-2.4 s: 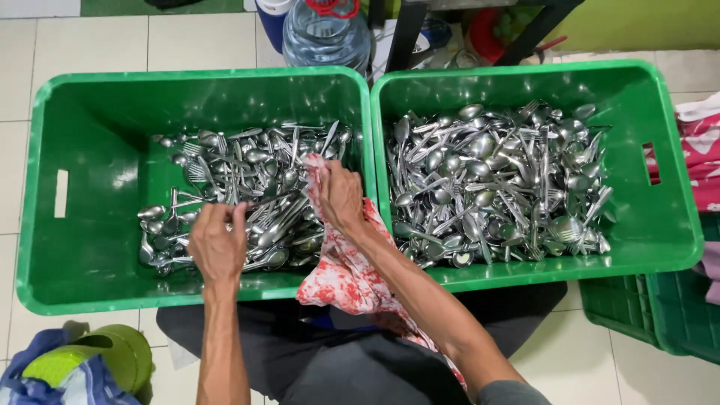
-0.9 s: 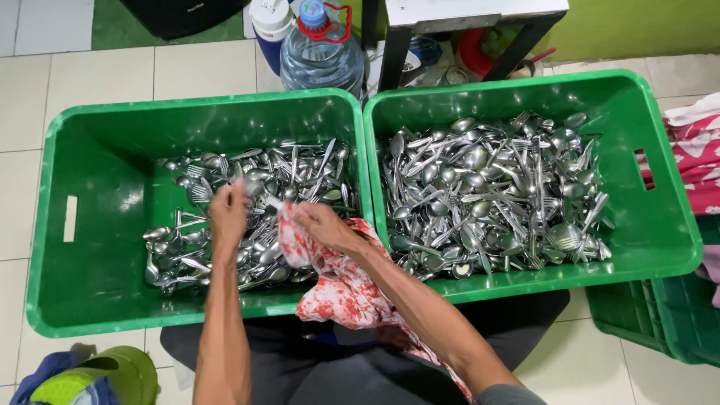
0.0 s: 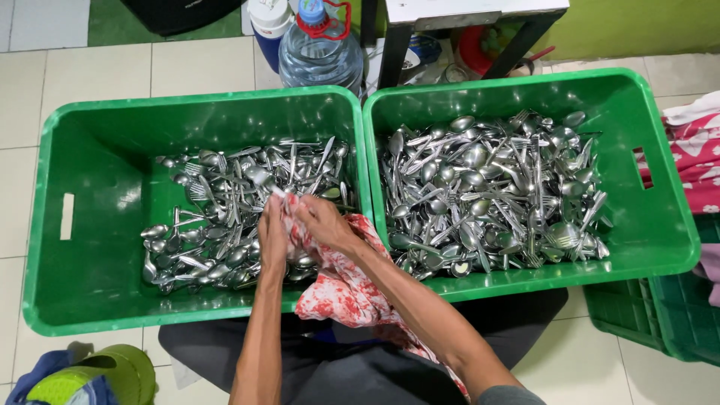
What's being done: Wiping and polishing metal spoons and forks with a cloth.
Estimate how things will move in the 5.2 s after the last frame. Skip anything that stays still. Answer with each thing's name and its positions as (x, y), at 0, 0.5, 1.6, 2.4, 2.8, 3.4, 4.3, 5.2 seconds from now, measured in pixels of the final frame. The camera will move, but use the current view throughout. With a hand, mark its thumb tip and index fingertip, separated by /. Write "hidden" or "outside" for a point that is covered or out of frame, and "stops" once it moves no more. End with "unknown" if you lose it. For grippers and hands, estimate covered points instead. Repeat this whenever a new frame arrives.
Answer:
metal fork: (277, 192) (247, 198) (288, 224) (291, 222) (300, 218) (314, 221) (311, 227) (241, 186)
left hand: (279, 201)/(289, 196) (246, 196)/(265, 193) (275, 231)/(284, 224) (277, 241)/(280, 226) (305, 225)/(302, 221) (315, 239)/(326, 246) (311, 229)/(316, 236) (216, 171)/(233, 158)
right hand: (296, 212)/(299, 216) (289, 233)/(298, 238) (304, 192)/(297, 174) (322, 184)/(312, 181) (303, 187)/(301, 179) (308, 185)/(305, 184) (295, 201)/(292, 203) (287, 236)/(293, 247)

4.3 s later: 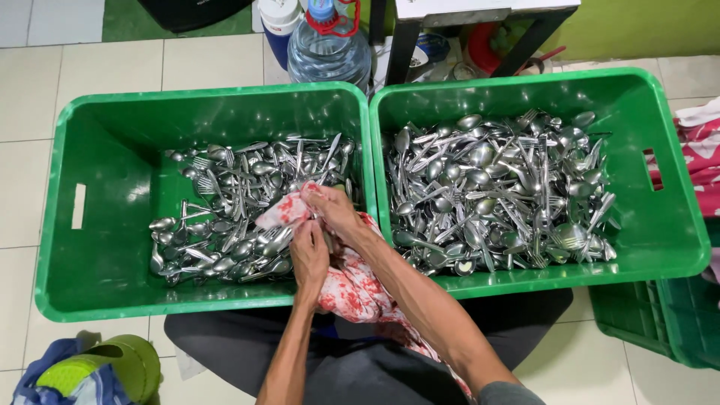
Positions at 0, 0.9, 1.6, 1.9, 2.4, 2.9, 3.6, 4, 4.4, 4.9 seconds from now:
metal fork: (316, 219) (248, 177) (287, 181) (281, 175) (282, 175) (291, 177) (297, 175) (295, 187) (308, 209) (239, 193)
left hand: (316, 221)/(321, 229) (223, 161)/(241, 149) (258, 152)/(281, 171) (248, 148)/(273, 145) (260, 170)/(275, 163) (286, 195)/(297, 186) (297, 191)/(301, 181) (297, 187)/(298, 179) (280, 156)/(300, 156) (201, 167)/(223, 164)
right hand: (301, 192)/(298, 195) (292, 227)/(298, 239) (291, 199)/(290, 199) (294, 197)/(292, 204) (300, 183)/(304, 186) (317, 145)/(312, 134) (303, 157)/(297, 145) (303, 167)/(299, 163) (290, 183)/(298, 195) (298, 201)/(294, 211)

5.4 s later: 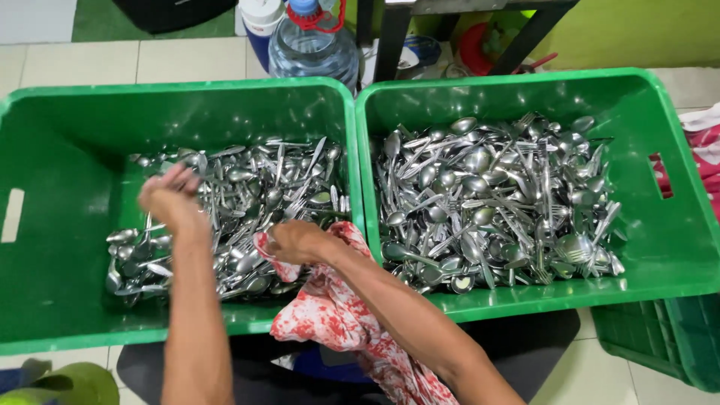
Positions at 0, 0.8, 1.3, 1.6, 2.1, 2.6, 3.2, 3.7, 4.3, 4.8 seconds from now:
red and white patterned cloth: (333, 309) (325, 290) (316, 280) (320, 284) (322, 282) (324, 288) (333, 281) (314, 262) (316, 273) (323, 284)
metal fork: hidden hidden hidden hidden hidden hidden hidden hidden (103, 163) (214, 186)
left hand: (153, 177)/(151, 174) (284, 214)/(280, 204) (212, 200)/(227, 195) (270, 196)/(270, 214) (267, 184)/(267, 221) (258, 181)/(252, 220) (167, 201)/(171, 201) (184, 190)/(170, 201) (111, 161)/(110, 160) (244, 205)/(237, 202)
right hand: (269, 255)/(284, 254) (291, 172)/(287, 165) (277, 176)/(267, 177) (273, 181)/(269, 180) (288, 168)/(291, 198) (273, 200)/(277, 197) (318, 157)/(316, 158) (290, 153)/(292, 144) (287, 170)/(287, 159) (285, 156)/(295, 146)

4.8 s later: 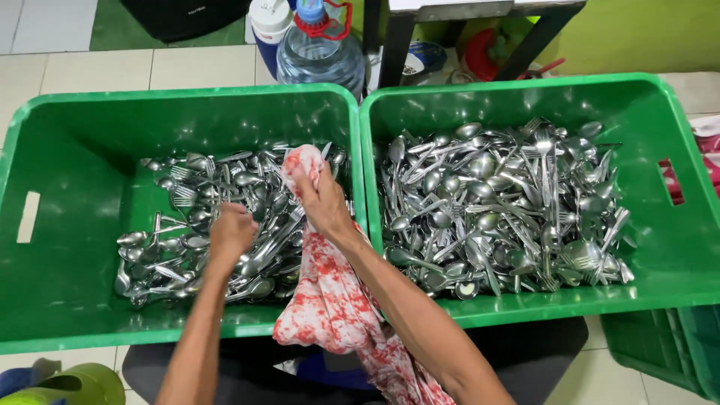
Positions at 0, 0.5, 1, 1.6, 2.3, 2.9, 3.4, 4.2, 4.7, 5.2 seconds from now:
red and white patterned cloth: (328, 298) (333, 296) (333, 295) (331, 298) (328, 291) (324, 292) (324, 291) (324, 296) (327, 304) (319, 286)
metal fork: (223, 202) (258, 197) (269, 196) (268, 193) (260, 187) (300, 163) (308, 164) (246, 197) (233, 191) (282, 183)
left hand: (252, 220)/(245, 217) (247, 216)/(259, 210) (256, 215)/(268, 220) (253, 217)/(267, 220) (268, 207)/(275, 208) (290, 205)/(293, 217) (299, 214)/(297, 227) (215, 162)/(239, 157) (219, 171)/(232, 159) (272, 174)/(291, 217)
right hand: (290, 173)/(300, 163) (299, 168)/(289, 154) (302, 163)/(296, 150) (271, 189)/(260, 176) (287, 172)/(271, 180) (292, 169)/(293, 174) (295, 158)/(295, 166) (261, 219)/(269, 228) (270, 205)/(267, 219) (305, 157)/(299, 153)

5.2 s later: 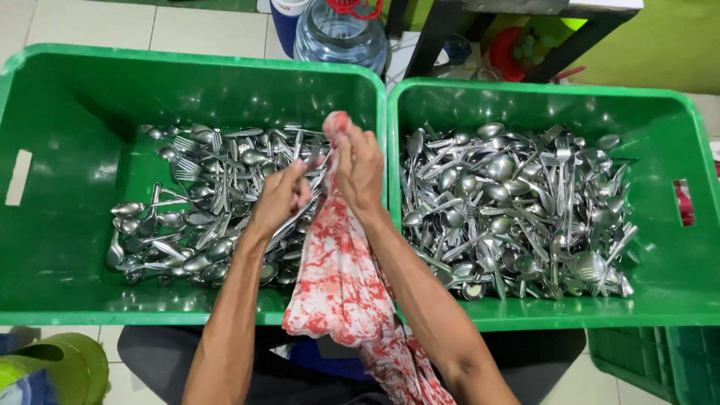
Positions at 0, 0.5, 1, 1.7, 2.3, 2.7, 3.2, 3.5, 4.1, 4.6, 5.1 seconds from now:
red and white patterned cloth: (340, 276) (342, 280) (342, 279) (339, 284) (344, 284) (346, 287) (343, 290) (349, 287) (343, 305) (347, 305) (345, 296)
metal fork: (313, 163) (309, 201) (296, 169) (263, 154) (304, 162) (312, 164) (335, 175) (312, 194) (329, 137) hidden hidden
left hand: (303, 153)/(317, 200) (305, 178)/(313, 178) (297, 151)/(298, 159) (267, 158)/(286, 152) (298, 172)/(311, 187) (302, 177)/(311, 180) (315, 184)/(327, 196) (297, 154)/(304, 156) (273, 131)/(288, 138) (263, 159)/(267, 149) (228, 190)/(217, 191)
right hand: (340, 139)/(334, 134) (318, 153)/(311, 139) (297, 177)/(297, 181) (294, 191)/(290, 197) (323, 149)/(313, 133) (317, 153)/(310, 143) (325, 159)/(331, 165) (293, 189)/(311, 203) (295, 238)/(309, 236) (309, 245)/(319, 236) (305, 241)/(317, 235)

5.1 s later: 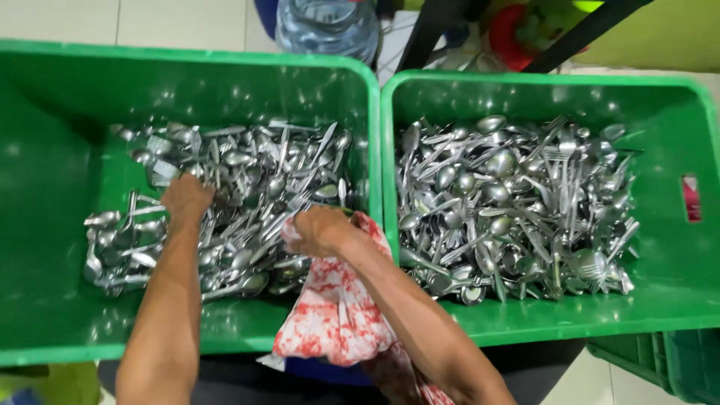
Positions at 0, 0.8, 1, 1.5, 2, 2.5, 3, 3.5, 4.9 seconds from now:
red and white patterned cloth: (338, 304) (327, 296) (339, 301) (336, 302) (337, 301) (339, 288) (336, 295) (335, 303) (335, 305)
metal fork: hidden (250, 150) (276, 155) (285, 179) (276, 170) (282, 162) (300, 176) (261, 174) (268, 179)
left hand: (207, 190)/(196, 191) (243, 182)/(258, 183) (265, 191)/(275, 193) (278, 204)/(284, 215) (262, 189)/(273, 200) (266, 189)/(275, 205) (316, 218)/(310, 192) (240, 148)/(265, 147) (253, 147)/(274, 163)
right hand: (291, 249)/(305, 240) (319, 152)/(318, 145) (278, 185)/(269, 163) (308, 150)/(299, 135) (286, 167)/(278, 152) (343, 138)/(344, 131) (302, 163)/(306, 165) (270, 206)/(272, 213) (273, 204)/(280, 211)

